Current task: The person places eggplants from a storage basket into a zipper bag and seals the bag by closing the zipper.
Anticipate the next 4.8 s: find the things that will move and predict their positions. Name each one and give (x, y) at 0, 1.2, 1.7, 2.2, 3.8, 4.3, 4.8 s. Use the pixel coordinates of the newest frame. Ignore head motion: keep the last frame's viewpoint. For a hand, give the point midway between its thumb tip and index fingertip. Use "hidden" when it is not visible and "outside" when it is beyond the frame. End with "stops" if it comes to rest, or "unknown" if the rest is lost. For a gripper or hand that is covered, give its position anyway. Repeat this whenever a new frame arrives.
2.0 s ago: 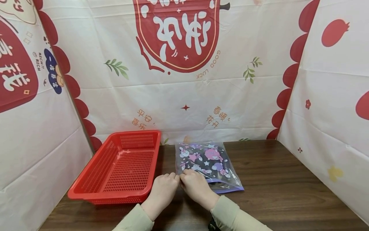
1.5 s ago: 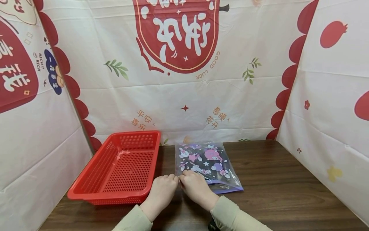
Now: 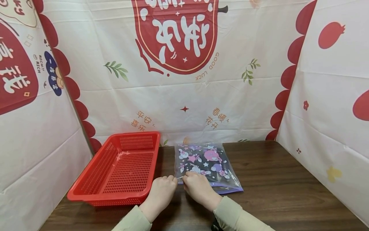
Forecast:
right hand: (192, 184) (194, 184) (195, 184) (196, 184) (200, 185) stops

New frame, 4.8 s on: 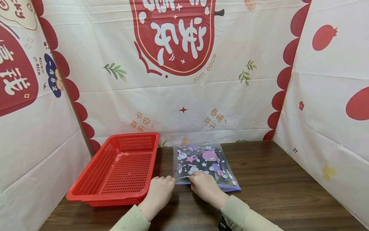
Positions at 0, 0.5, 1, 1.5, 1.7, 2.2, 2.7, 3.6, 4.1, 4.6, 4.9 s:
right hand: (200, 184) (200, 184) (201, 184) (203, 184) (203, 184) (204, 185) (205, 185) (207, 184) (208, 184) stops

